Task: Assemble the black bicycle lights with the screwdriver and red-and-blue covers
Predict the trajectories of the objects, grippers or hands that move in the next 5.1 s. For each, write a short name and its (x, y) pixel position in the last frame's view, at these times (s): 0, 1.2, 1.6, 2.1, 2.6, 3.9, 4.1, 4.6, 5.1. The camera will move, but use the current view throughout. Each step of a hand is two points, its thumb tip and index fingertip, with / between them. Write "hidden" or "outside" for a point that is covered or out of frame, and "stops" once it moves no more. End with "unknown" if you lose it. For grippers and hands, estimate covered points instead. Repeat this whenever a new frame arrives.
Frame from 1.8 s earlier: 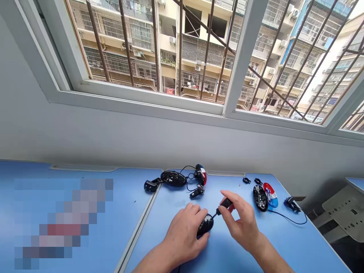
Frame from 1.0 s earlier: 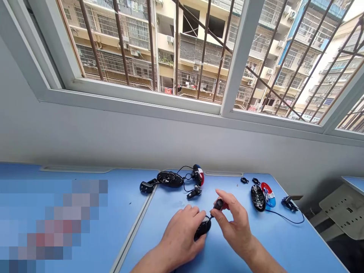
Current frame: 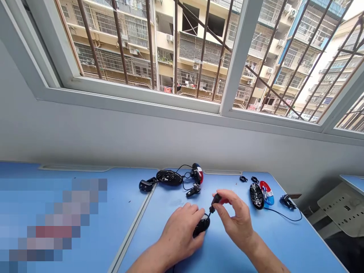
right hand: (218, 203)/(215, 193) (219, 212)/(211, 202) (220, 207)/(216, 200) (220, 207)/(218, 203) (218, 209)/(217, 204) (217, 214)/(212, 203) (215, 211)/(214, 204) (215, 211)/(213, 202) (216, 210)/(213, 198)

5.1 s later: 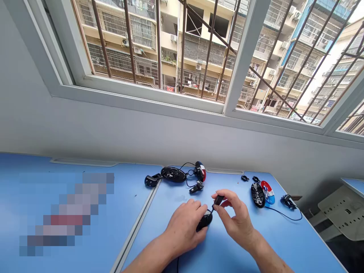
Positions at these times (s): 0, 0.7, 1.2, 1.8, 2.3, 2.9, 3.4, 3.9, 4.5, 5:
black bicycle light with red-and-blue cover: (201, 222) (199, 214) (201, 212) (200, 210) (201, 209) (201, 215) stops
black-handled screwdriver: (217, 203) (222, 197) (222, 195) (216, 202) (228, 191) (223, 196) (221, 198) stops
left hand: (202, 227)/(205, 221) (192, 224)/(204, 198) (186, 218)/(203, 196) (199, 223)/(205, 206) (198, 223)/(204, 206) (198, 224)/(206, 211) (198, 227)/(205, 214) (198, 226)/(203, 217) stops
right hand: (219, 204)/(217, 193) (224, 196)/(225, 184) (223, 196)/(225, 184) (217, 204)/(219, 191) (230, 191)/(233, 179) (224, 197)/(226, 185) (223, 199)/(223, 186) (222, 203)/(221, 191) (221, 203)/(220, 192) (221, 198)/(221, 190)

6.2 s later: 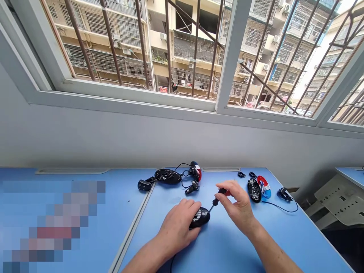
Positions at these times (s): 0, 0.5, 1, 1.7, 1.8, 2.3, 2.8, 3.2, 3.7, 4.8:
right hand: (218, 194)/(216, 188) (217, 197)/(217, 192) (219, 197)/(214, 190) (216, 200)/(215, 194) (218, 198)/(216, 194) (216, 199)/(217, 194) (216, 199)/(215, 192) (217, 203)/(213, 195) (217, 201)/(213, 193) (217, 201)/(214, 190)

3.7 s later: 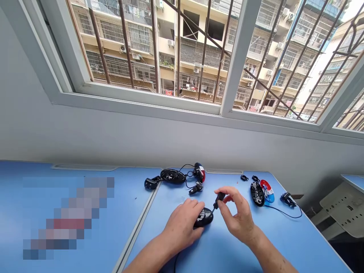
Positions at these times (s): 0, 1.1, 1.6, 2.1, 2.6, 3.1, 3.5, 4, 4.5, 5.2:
black bicycle light with red-and-blue cover: (201, 218) (201, 218) (201, 218) (201, 218) (201, 218) (200, 214) (201, 214) (202, 211) (204, 212) (197, 209)
black-handled screwdriver: (218, 201) (217, 201) (216, 201) (218, 200) (223, 199) (220, 216) (222, 216) (225, 215) (225, 215) hidden
left hand: (196, 228)/(202, 218) (197, 228)/(201, 220) (196, 228)/(201, 220) (196, 229)/(201, 220) (196, 229)/(201, 220) (197, 225)/(203, 213) (197, 223)/(203, 212) (199, 220)/(205, 207) (202, 222)/(212, 202) (194, 217)/(198, 208)
right hand: (221, 201)/(217, 192) (221, 201)/(218, 190) (220, 202)/(218, 192) (220, 201)/(220, 188) (223, 198)/(224, 187) (217, 206)/(216, 203) (216, 208)/(214, 201) (217, 202)/(218, 196) (209, 199)/(206, 212) (204, 217)/(200, 204)

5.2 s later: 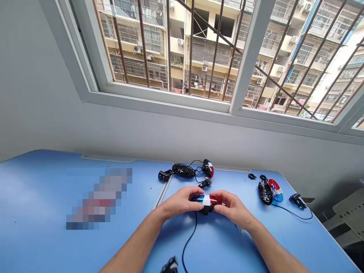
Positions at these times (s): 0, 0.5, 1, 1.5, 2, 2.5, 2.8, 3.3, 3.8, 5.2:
left hand: (203, 208)/(207, 201) (203, 215)/(208, 202) (206, 213)/(213, 203) (207, 213)/(213, 203) (207, 213)/(213, 201) (209, 210)/(214, 199) (208, 209)/(213, 200) (210, 206)/(213, 200) (213, 200)/(214, 198) (213, 196)/(211, 199)
right hand: (213, 208)/(209, 197) (214, 215)/(209, 197) (212, 216)/(210, 196) (212, 218)/(211, 191) (212, 217)/(213, 190) (212, 214)/(214, 190) (212, 214)/(214, 191) (214, 212)/(214, 194) (214, 203)/(216, 192) (232, 198)/(228, 195)

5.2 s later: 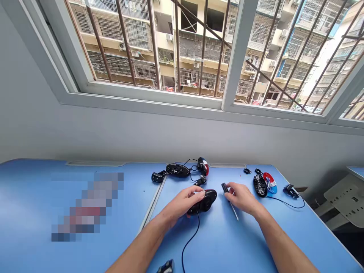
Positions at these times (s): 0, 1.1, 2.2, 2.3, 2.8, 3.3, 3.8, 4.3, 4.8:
black-handled screwdriver: (229, 197) (224, 186) (222, 187) (222, 187) (221, 188) (222, 188) (222, 189) (221, 191) (221, 192)
left hand: (208, 193)/(207, 197) (205, 217)/(205, 200) (203, 211)/(208, 201) stops
right hand: (227, 194)/(224, 192) (224, 187)/(226, 175) (223, 188)/(225, 176) (223, 188)/(224, 176) (223, 189)/(222, 177) (226, 187)/(223, 177) (227, 187)/(224, 182) (225, 190)/(223, 184) (222, 191)/(217, 182)

